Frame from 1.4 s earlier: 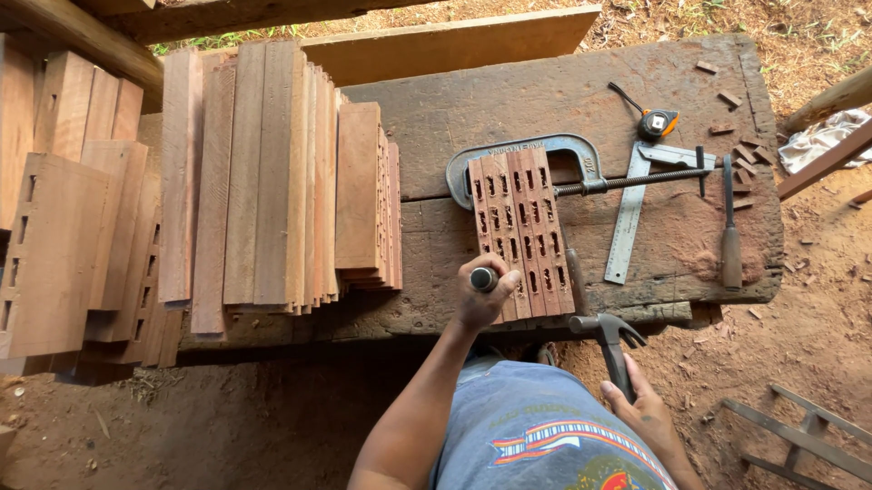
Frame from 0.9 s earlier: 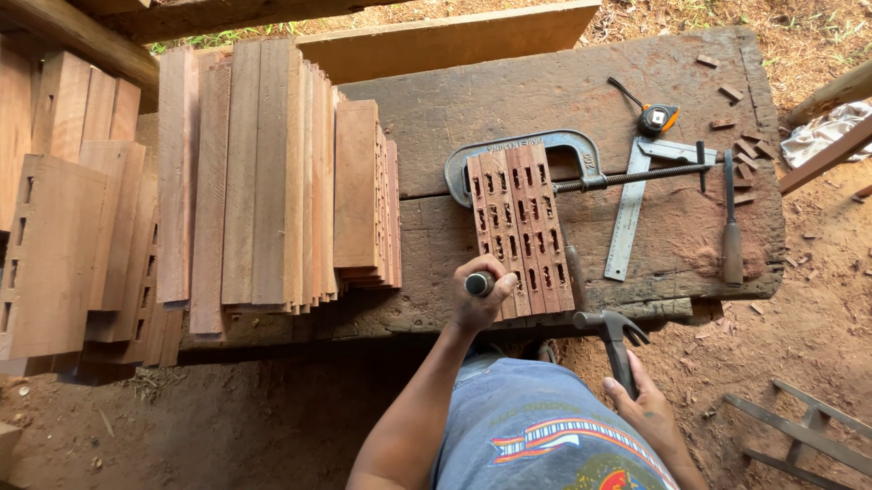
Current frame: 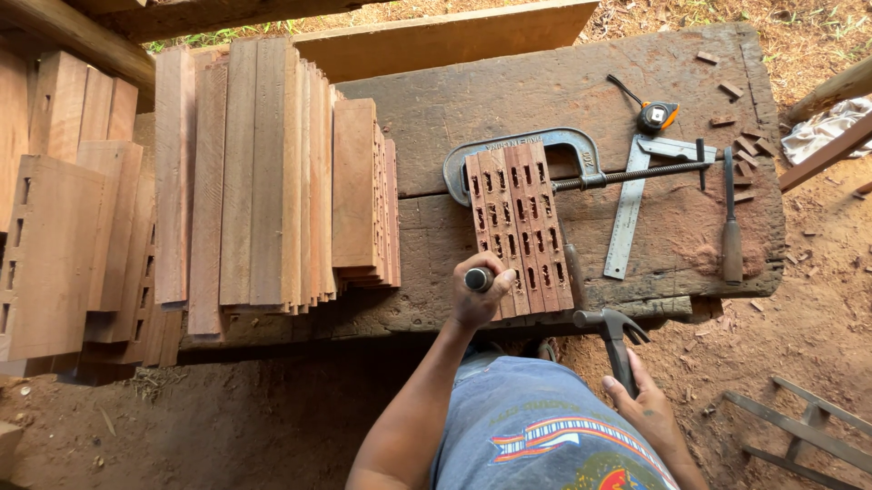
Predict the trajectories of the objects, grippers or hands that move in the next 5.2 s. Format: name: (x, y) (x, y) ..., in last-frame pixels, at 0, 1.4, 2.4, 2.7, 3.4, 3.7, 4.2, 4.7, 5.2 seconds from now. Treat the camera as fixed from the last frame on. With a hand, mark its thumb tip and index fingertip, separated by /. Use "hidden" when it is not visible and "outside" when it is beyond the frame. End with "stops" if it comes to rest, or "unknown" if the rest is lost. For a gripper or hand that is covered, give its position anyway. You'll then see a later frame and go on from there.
claw hammer: (619, 358) (616, 355) (623, 352) (624, 354) (631, 312) (577, 290) (545, 297) (603, 312) (605, 312)
black-handled chisel: (478, 280) (482, 265) (480, 270) (479, 270) (483, 274) (484, 270) (478, 256) (473, 243) (485, 246)
left hand: (511, 274)/(503, 283) (511, 262)/(503, 271) (509, 265)/(501, 275) (509, 266)/(500, 275) (510, 268)/(500, 279) (516, 266)/(509, 272) (529, 266)/(525, 268) (501, 247)/(494, 254) (508, 250)/(499, 262)
right hand: (607, 378)/(625, 345) (605, 377)/(621, 343) (612, 376)/(631, 344) (614, 378)/(632, 343) (617, 341)/(637, 288) (578, 324)/(586, 258) (557, 336)/(560, 275) (598, 342)/(611, 289) (600, 344)/(615, 293)

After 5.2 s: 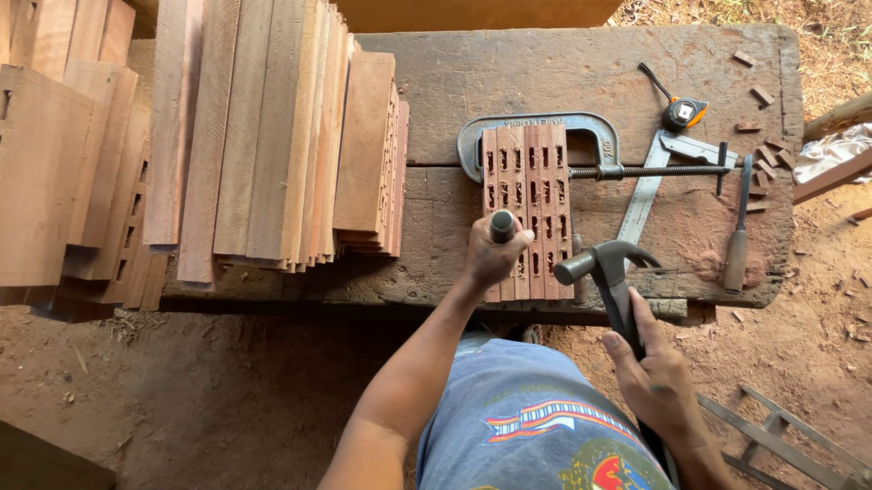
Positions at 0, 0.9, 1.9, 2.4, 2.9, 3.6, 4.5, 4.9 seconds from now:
claw hammer: (621, 308) (640, 298) (571, 279) (580, 279) (638, 306) (621, 294) (568, 285) (623, 285)
black-handled chisel: (503, 226) (508, 232) (511, 250) (513, 259) (483, 241) (504, 241) (491, 233) (484, 230)
left hand: (526, 233)/(516, 243) (531, 239)/(523, 245) (548, 244)/(541, 254) (544, 265)/(531, 259) (513, 243)/(505, 250) (529, 243)/(519, 251) (531, 267)/(524, 262) (517, 234)/(504, 243)
right hand: (612, 339)/(633, 290) (620, 332)/(650, 263) (572, 319)/(582, 262) (579, 321)/(594, 266) (626, 339)/(653, 288) (608, 335)/(633, 275) (567, 322)/(579, 267) (612, 317)/(636, 258)

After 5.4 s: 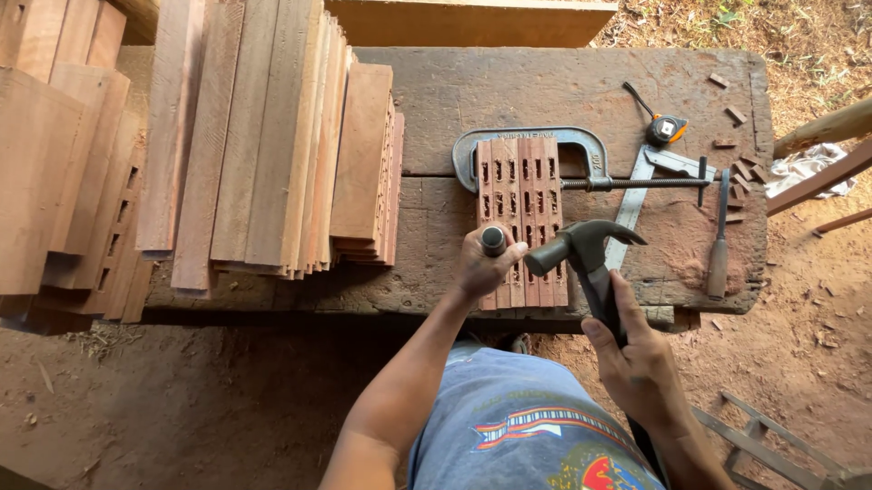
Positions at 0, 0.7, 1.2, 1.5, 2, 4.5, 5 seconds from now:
claw hammer: (604, 297) (564, 304) (567, 304) (563, 310) (644, 305) hidden hidden
black-handled chisel: (493, 242) (491, 261) (490, 275) (489, 285) (499, 254) (636, 258) (636, 258)
wooden-handled chisel: (572, 282) (572, 282) (572, 282) (572, 282) (572, 282) (572, 282) (629, 283)
left hand: (520, 246)/(508, 254) (527, 278)/(525, 266) (532, 275)/(525, 267) (525, 293)/(514, 284) (528, 254)/(517, 264) (563, 271)/(557, 266) (608, 313)/(600, 289)
right hand: (592, 327)/(616, 273) (564, 342)/(576, 283) (566, 345)/(581, 285) (563, 345)/(576, 291) (625, 338)/(657, 277) unknown

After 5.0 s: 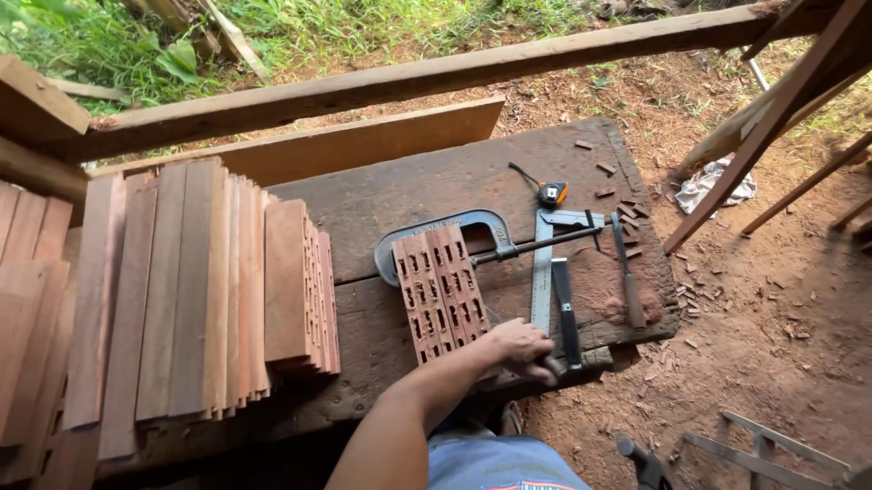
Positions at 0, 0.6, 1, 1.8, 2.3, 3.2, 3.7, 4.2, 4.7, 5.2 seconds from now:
claw hammer: hidden (650, 470) (570, 428) (573, 435) (558, 427) (473, 412) (444, 397) (538, 404) (556, 422) (556, 425)
wooden-handled chisel: (534, 354) (434, 308) (381, 330) (400, 352) (401, 365) (418, 381) (421, 376) (424, 370) (384, 399) (392, 346)
left hand: (549, 378)/(539, 354) (427, 294)/(439, 296) (383, 315)/(381, 299) (417, 341)/(412, 353) (423, 352)/(413, 373) (441, 369)/(425, 389) (443, 388)/(441, 363) (447, 352)/(426, 374) (414, 381)/(412, 402) (409, 356)/(400, 340)

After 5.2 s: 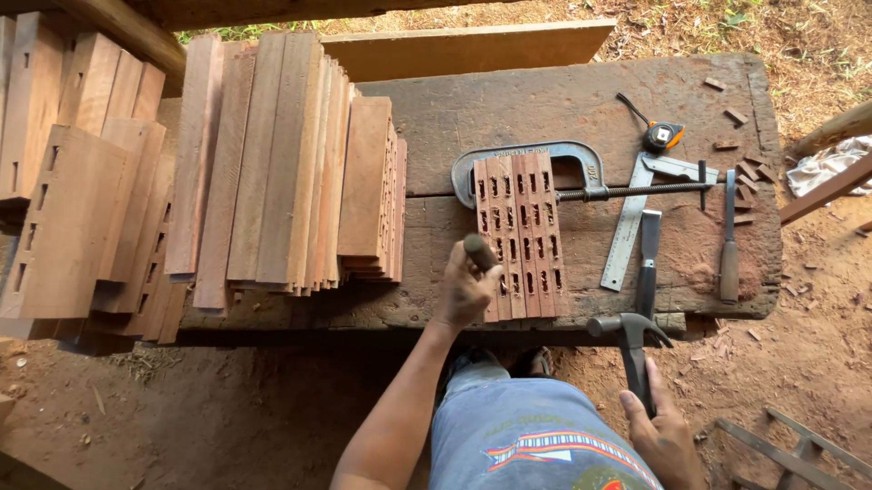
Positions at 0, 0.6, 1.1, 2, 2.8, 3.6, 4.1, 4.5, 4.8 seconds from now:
claw hammer: (636, 367) (632, 368) (628, 355) (603, 321) (554, 312) (647, 384) (673, 392) (673, 389) (654, 361)
wooden-handled chisel: (482, 257) (477, 266) (465, 263) (491, 278) hidden (517, 252) (504, 219) (489, 226) (494, 244)
left hand: (499, 270)/(495, 252) (500, 271)/(492, 264) (494, 269)/(479, 255) (513, 280)/(498, 265) (512, 292)/(505, 268) (527, 264)/(523, 263) (518, 214)/(509, 203) (508, 229)/(505, 218) (513, 243)/(508, 249)
right hand: (627, 395)/(651, 362) (623, 396)/(648, 361) (621, 384)/(644, 347) (593, 363)/(623, 313) (556, 344)/(568, 296) (639, 411)/(663, 379) (659, 420)/(691, 396) (661, 414)/(693, 391) (645, 393)/(674, 360)

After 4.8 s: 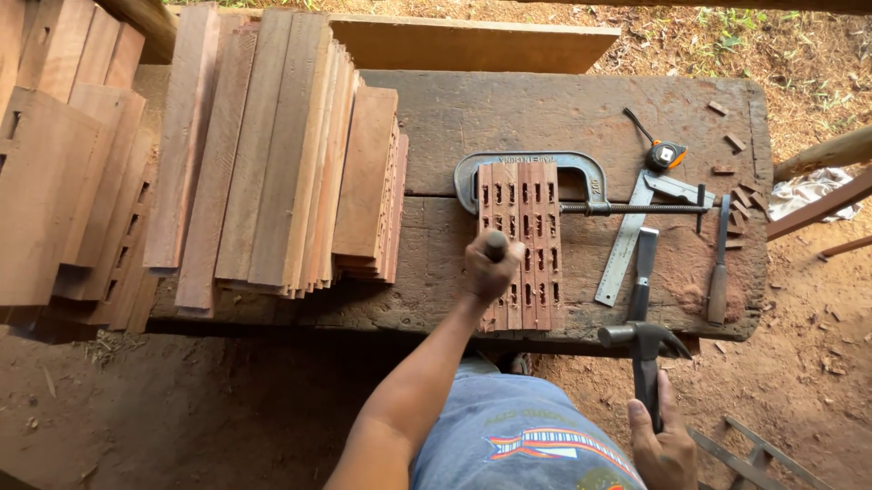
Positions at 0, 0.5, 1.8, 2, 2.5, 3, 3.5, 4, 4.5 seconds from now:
claw hammer: (646, 376) (695, 392) (606, 342) (562, 334) (641, 399) (643, 402) (663, 417) (662, 417) (646, 411)
wooden-handled chisel: (495, 246) (565, 309) (518, 289) (517, 268) (514, 220) (503, 212) (505, 234) (482, 233) (518, 267)
left hand: (513, 247)/(509, 253) (582, 298)/(572, 302) (529, 284)/(523, 290) (527, 302)/(521, 300) (532, 224)/(519, 235) (511, 207)/(511, 211) (515, 225)/(491, 214) (502, 244)/(498, 228) (538, 274)/(532, 273)
right hand: (635, 408)/(664, 376) (681, 419)/(714, 389) (594, 366)/(620, 328) (562, 365)/(574, 317) (632, 430)/(658, 397) (633, 429)/(661, 405) (650, 440)/(679, 420) (651, 442)/(678, 420) (636, 435)/(662, 406)

